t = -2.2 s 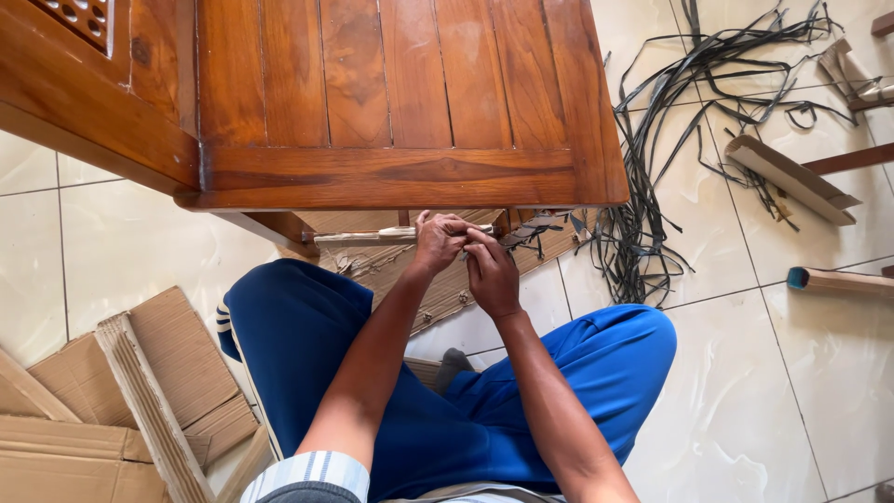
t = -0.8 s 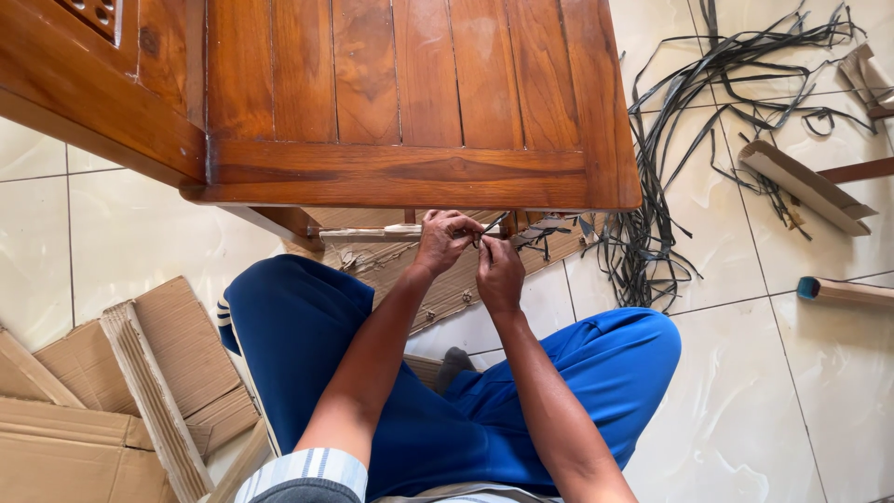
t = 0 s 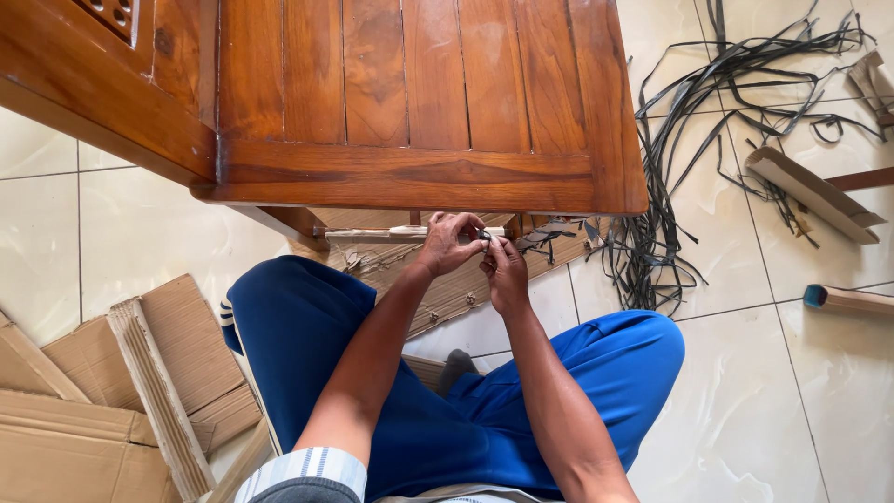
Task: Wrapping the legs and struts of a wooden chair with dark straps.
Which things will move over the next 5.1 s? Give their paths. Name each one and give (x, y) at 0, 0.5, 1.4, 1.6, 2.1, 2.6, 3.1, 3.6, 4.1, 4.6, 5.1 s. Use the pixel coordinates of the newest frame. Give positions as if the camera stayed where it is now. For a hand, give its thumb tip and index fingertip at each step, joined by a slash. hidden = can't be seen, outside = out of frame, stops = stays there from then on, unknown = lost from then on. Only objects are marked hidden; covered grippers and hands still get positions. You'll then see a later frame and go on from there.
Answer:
left hand: (484, 245)/(483, 231) (481, 227)/(477, 229) (467, 215)/(466, 226) (463, 214)/(464, 225) (473, 218)/(474, 219) (479, 226)/(481, 226) stops
right hand: (493, 238)/(487, 241) (493, 240)/(490, 241) (489, 254)/(487, 261) (489, 256)/(487, 262) (494, 250)/(491, 242) (478, 238)/(478, 233) (486, 234)/(483, 238) (486, 233)/(485, 232) (479, 242)/(480, 235) stops

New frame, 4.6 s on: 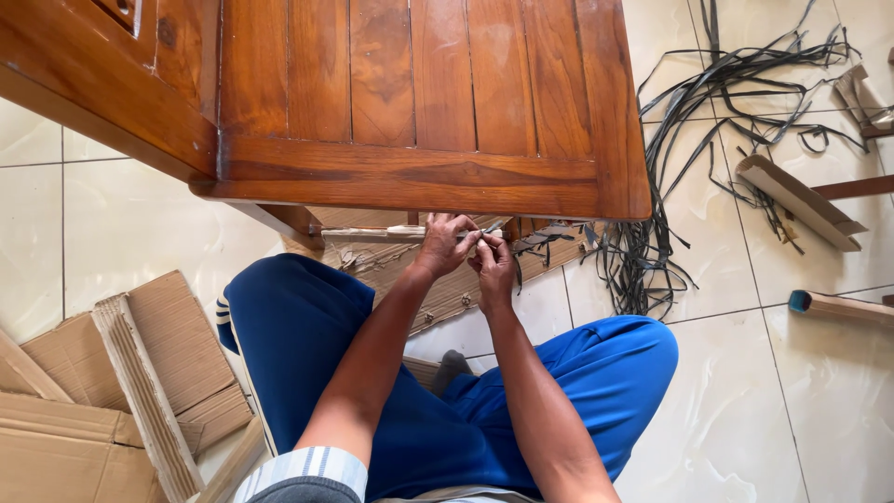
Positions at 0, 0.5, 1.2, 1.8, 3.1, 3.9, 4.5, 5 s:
short black strap: (487, 231) (487, 232) (477, 245) (477, 251) (471, 240) stops
left hand: (477, 237)/(474, 234) (478, 231)/(477, 232) (474, 229)/(472, 230) (485, 239)/(473, 230) (465, 280)/(472, 267) (425, 302)/(426, 292) (397, 308)/(396, 298) (451, 315)/(452, 302)
right hand: (479, 241)/(479, 235) (479, 240)/(480, 236) (474, 266)/(474, 270) (475, 274)/(474, 279) (516, 297)/(526, 304) (437, 317)/(442, 319) (411, 317)/(413, 321) (515, 289)/(516, 290)

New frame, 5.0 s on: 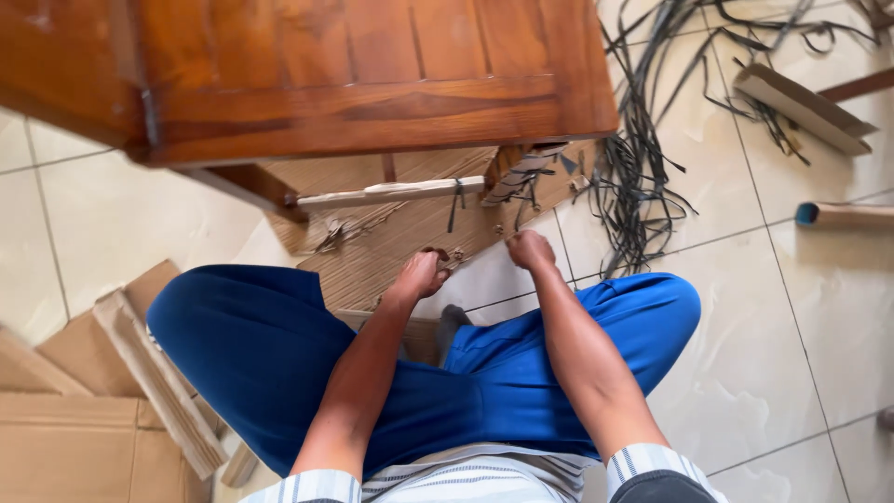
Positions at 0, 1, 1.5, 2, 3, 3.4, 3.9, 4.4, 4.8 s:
short black strap: hidden hidden (447, 263) (448, 236) (404, 237) (406, 213) (407, 193) (407, 181) (411, 176)
left hand: (445, 274)/(446, 261) (457, 272)/(455, 262) (454, 255)/(452, 257) (452, 278)/(450, 281) (408, 175)/(402, 181) (406, 177)/(405, 179) (405, 178)/(401, 177) (407, 184)/(405, 183) (407, 187)/(407, 183)
right hand: (509, 241)/(511, 243) (508, 254)/(513, 260) (450, 290)/(452, 295) (447, 247)/(446, 241) (411, 203)/(411, 199) (405, 202)/(407, 200) (408, 218)/(405, 211) (410, 167)/(405, 178) (413, 156)/(410, 169)

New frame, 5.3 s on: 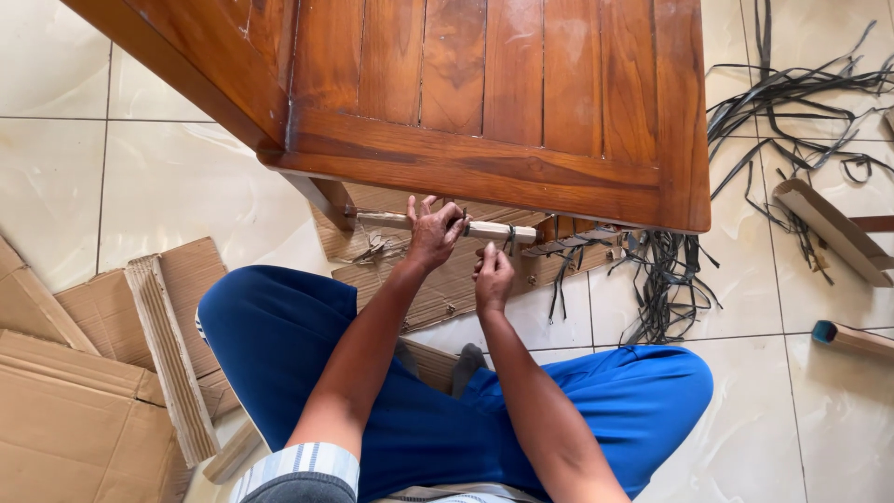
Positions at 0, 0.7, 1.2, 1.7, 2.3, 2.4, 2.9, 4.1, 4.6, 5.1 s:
right hand: (491, 246)/(479, 250) (458, 252)/(455, 250) (469, 256)/(465, 247) (465, 242)/(457, 239) (477, 231)/(482, 229) (478, 231)/(480, 230) (478, 228)/(475, 232) (474, 250)/(471, 253) (481, 240)/(477, 237) (468, 232)/(467, 227)

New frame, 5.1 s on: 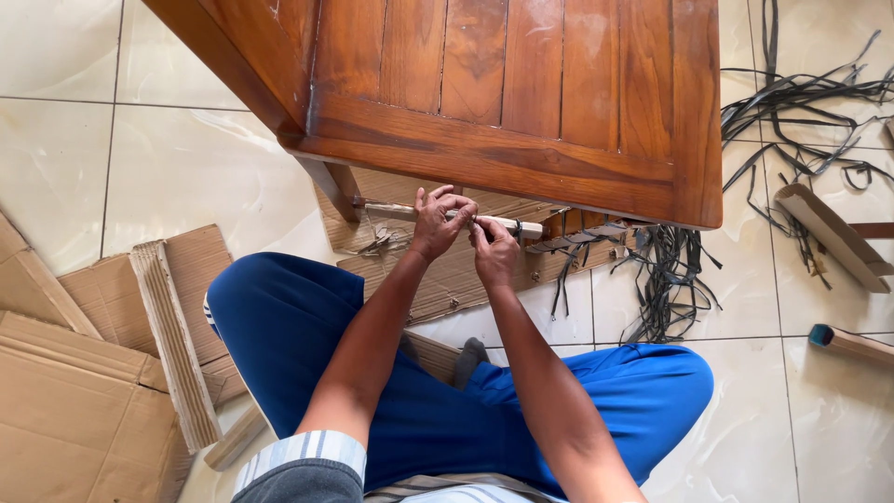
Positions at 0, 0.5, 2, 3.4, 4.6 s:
left hand: (475, 209)/(473, 210) (470, 223)/(473, 218) (472, 221)/(471, 218) (472, 219)/(472, 219) (508, 264)/(517, 256)
right hand: (474, 224)/(473, 219) (480, 222)/(477, 224) (476, 227)/(474, 223) (474, 246)/(474, 244) (478, 307)/(476, 304)

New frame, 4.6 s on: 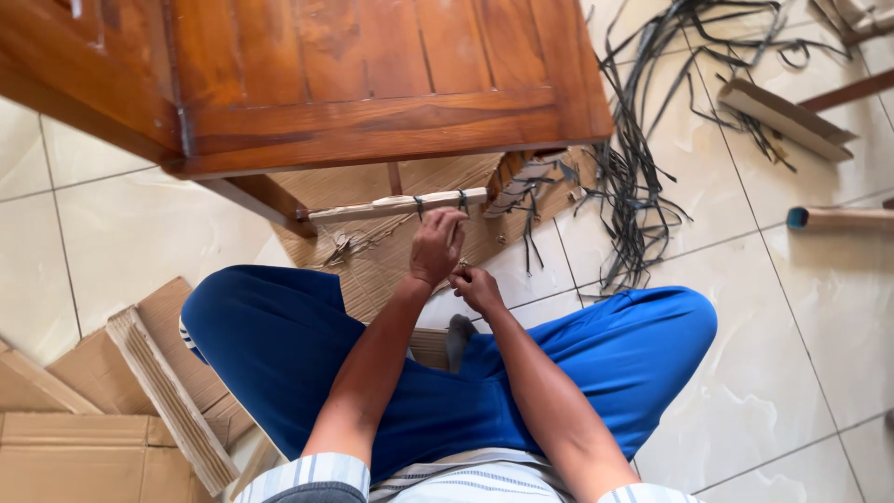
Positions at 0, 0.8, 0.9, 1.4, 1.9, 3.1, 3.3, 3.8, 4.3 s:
long black strap: hidden (545, 205) (545, 205) (501, 237) (453, 257) (402, 257) (397, 214) (385, 252) (386, 251)
left hand: (462, 229)/(468, 219) (477, 287)/(478, 280) (476, 287)/(477, 281) (479, 260)/(477, 265) (452, 254)/(457, 262) (378, 199)/(367, 170) (376, 192)/(367, 177) (373, 182)/(371, 197) (372, 181)/(372, 186)
right hand: (454, 280)/(453, 279) (534, 265)/(534, 253) (536, 265)/(537, 252) (493, 276)/(489, 278) (466, 255)/(461, 262) (389, 231)/(393, 237) (388, 207)/(395, 214) (379, 208)/(378, 205) (381, 208)/(378, 203)

